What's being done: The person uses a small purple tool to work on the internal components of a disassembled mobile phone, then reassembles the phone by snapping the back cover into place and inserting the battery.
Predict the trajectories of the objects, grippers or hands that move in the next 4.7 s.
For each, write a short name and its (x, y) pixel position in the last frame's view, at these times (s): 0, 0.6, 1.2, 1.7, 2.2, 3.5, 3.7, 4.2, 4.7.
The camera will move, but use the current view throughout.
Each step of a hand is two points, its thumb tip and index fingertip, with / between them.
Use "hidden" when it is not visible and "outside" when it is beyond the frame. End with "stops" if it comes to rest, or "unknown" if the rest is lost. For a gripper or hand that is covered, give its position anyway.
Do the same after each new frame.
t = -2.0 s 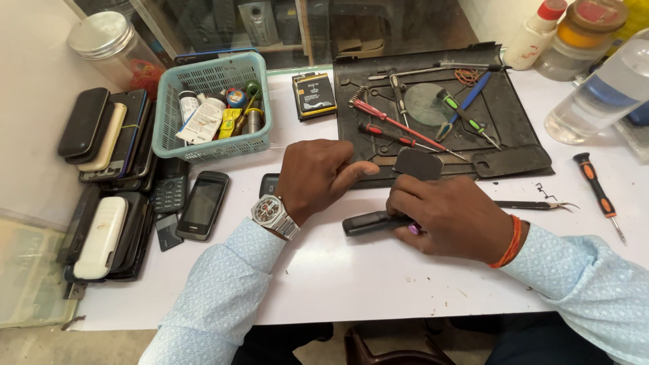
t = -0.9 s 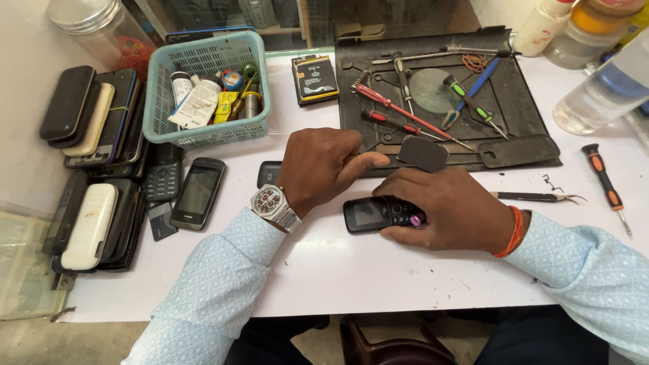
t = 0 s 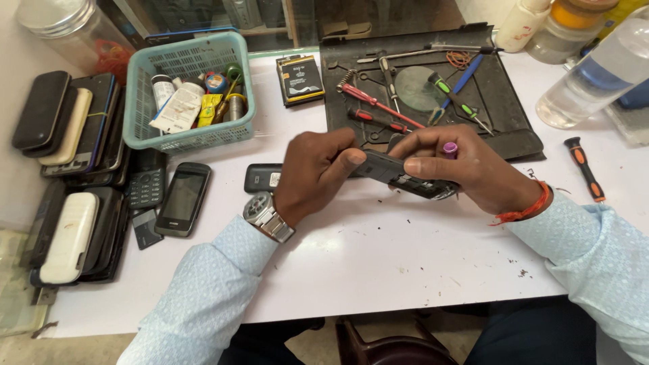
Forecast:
black keypad phone with open back: (401, 174) (393, 169) (396, 174) (393, 179) (396, 184) (394, 162) (393, 165) (389, 160) (397, 170)
small purple screwdriver: (449, 149) (436, 187) (446, 192) (439, 204) (448, 196) (436, 185) (434, 187) (426, 189) (449, 165)
left hand: (366, 149)/(345, 161) (353, 123)/(352, 174) (345, 127)/(354, 183) (338, 148)/(380, 154) (353, 150)/(377, 176) (390, 180)/(370, 112) (388, 178)/(368, 111) (380, 171)/(366, 103) (390, 182)/(379, 104)
right hand: (405, 168)/(394, 161) (393, 220)/(395, 138) (390, 207)/(388, 150) (384, 217)/(387, 150) (393, 226)/(398, 176) (389, 194)/(404, 144) (385, 200)/(400, 143) (389, 212)/(398, 139) (413, 165)/(409, 127)

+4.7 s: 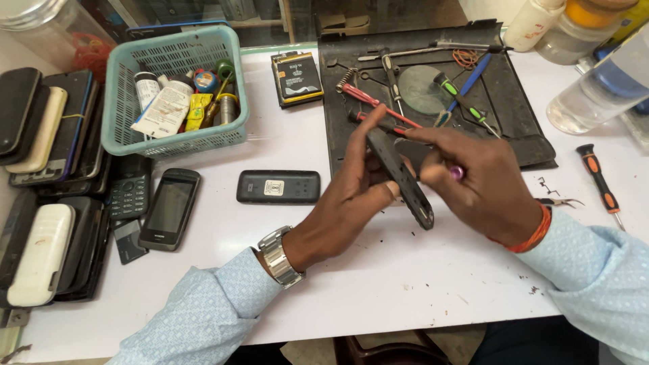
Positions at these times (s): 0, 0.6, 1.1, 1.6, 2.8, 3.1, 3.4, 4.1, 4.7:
black keypad phone with open back: (400, 177) (349, 136) (341, 126) (349, 129) (358, 133) stops
small purple screwdriver: (455, 172) (447, 132) (429, 178) (430, 171) (424, 178) (413, 185) (418, 184) (410, 203) (433, 199)
left hand: (392, 190)/(381, 107) (334, 146)/(323, 80) (326, 135)/(311, 74) (336, 138)/(319, 74) (346, 143)/(329, 74) stops
right hand: (417, 173)/(412, 131) (448, 140)/(432, 107) (413, 192)/(407, 181) (411, 200)/(422, 182) (403, 207)/(418, 188) (392, 213)/(412, 191) (395, 211)/(410, 192) (388, 229)/(403, 203) (417, 238)/(429, 201)

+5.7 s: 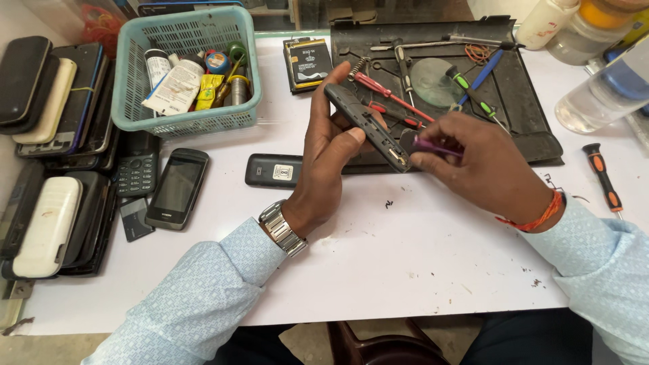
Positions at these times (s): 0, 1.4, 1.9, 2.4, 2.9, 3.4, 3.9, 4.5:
black keypad phone with open back: (366, 127) (421, 149) (426, 161) (432, 147) (439, 137) (429, 141) (437, 137) (433, 141)
small purple screwdriver: (434, 148) hidden hidden hidden hidden hidden hidden (458, 136)
left hand: (356, 137)/(344, 67) (415, 162)/(408, 77) (408, 156)/(422, 110) (427, 170)/(404, 89) (427, 176)/(421, 99) (425, 173)/(410, 98) (426, 175)/(417, 99) (427, 180)/(434, 110)
right hand: (415, 163)/(424, 147) (405, 227)/(420, 92) (413, 232)/(428, 95) (415, 226)/(437, 84) (417, 221)/(447, 68) (411, 222)/(431, 77) (417, 212)/(431, 77) (417, 215)/(424, 83)

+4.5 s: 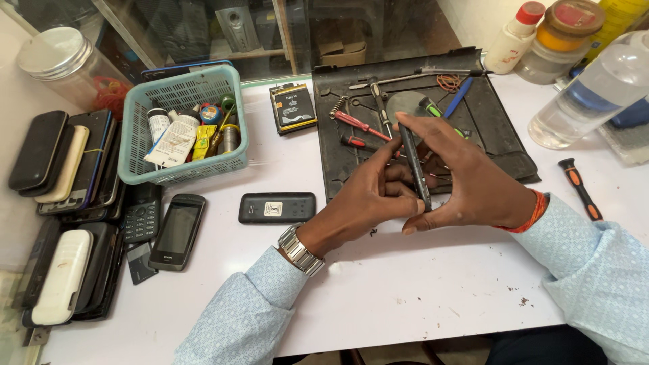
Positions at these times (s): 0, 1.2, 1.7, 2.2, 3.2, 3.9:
left hand: (413, 204)/(416, 136) (416, 209)/(427, 160) (419, 212)/(420, 142) (421, 220)/(420, 149) (406, 209)/(414, 137) (408, 212)/(427, 145)
right hand: (407, 238)/(399, 116) (414, 243)/(398, 123) (409, 231)/(396, 122) (416, 225)/(404, 122) (406, 226)/(405, 113) (412, 222)/(405, 113)

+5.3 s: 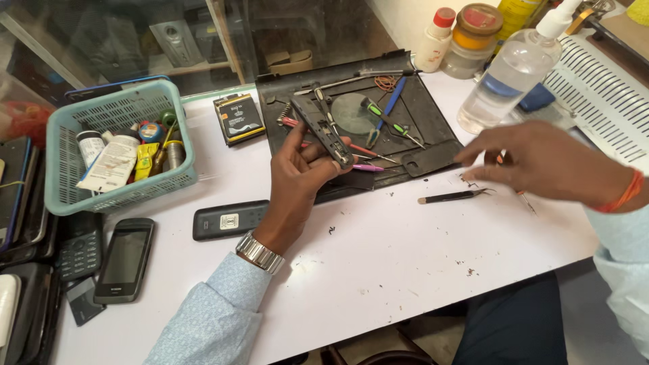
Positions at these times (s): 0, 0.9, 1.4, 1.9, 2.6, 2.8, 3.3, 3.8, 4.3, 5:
black keypad phone with open back: (322, 130) (322, 129) (317, 133) (323, 136) (374, 166) (379, 161) (375, 165) (370, 165) stops
black curved tweezers: (454, 196) (415, 97) (406, 167) (437, 207) stops
left hand: (339, 164)/(326, 120) (338, 156)/(320, 113) (330, 157)/(326, 126) (335, 162)/(332, 131) (385, 213)/(382, 168) (387, 207)/(383, 155) (380, 216)/(376, 170) (379, 207)/(347, 129) (382, 211)/(344, 120) (379, 207)/(345, 118)
right hand: (462, 178)/(463, 163) (428, 128)/(410, 100) (409, 183)/(406, 175) (415, 164)/(422, 150) (363, 167)/(355, 115) (368, 152)/(357, 116) (364, 161)/(357, 119) (379, 193)/(351, 116) (375, 192)/(349, 122) (370, 196)/(351, 117)

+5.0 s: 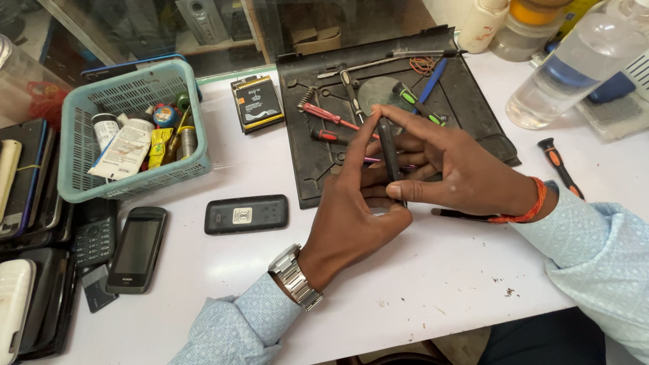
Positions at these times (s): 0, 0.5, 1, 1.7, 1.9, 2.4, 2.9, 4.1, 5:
black keypad phone with open back: (392, 162) (395, 162) (391, 154) (383, 153) (383, 152) (387, 142) (397, 137) (315, 150) (333, 142)
flat black rounded pry card: hidden hidden hidden hidden hidden hidden hidden (370, 177) (395, 125)
left hand: (403, 207)/(372, 106) (403, 206)/(372, 106) (403, 199)/(363, 106) (401, 200)/(361, 101) (398, 197)/(359, 103) (392, 175)/(355, 110) (345, 142)/(333, 114) (274, 121)/(307, 116) (311, 119)/(325, 123)
right hand: (395, 194)/(379, 105) (406, 163)/(381, 104) (416, 206)/(380, 103) (401, 210)/(378, 102) (399, 207)/(375, 101) (413, 189)/(384, 94) (435, 172)/(387, 100) (395, 187)/(391, 177) (423, 132)/(402, 107)

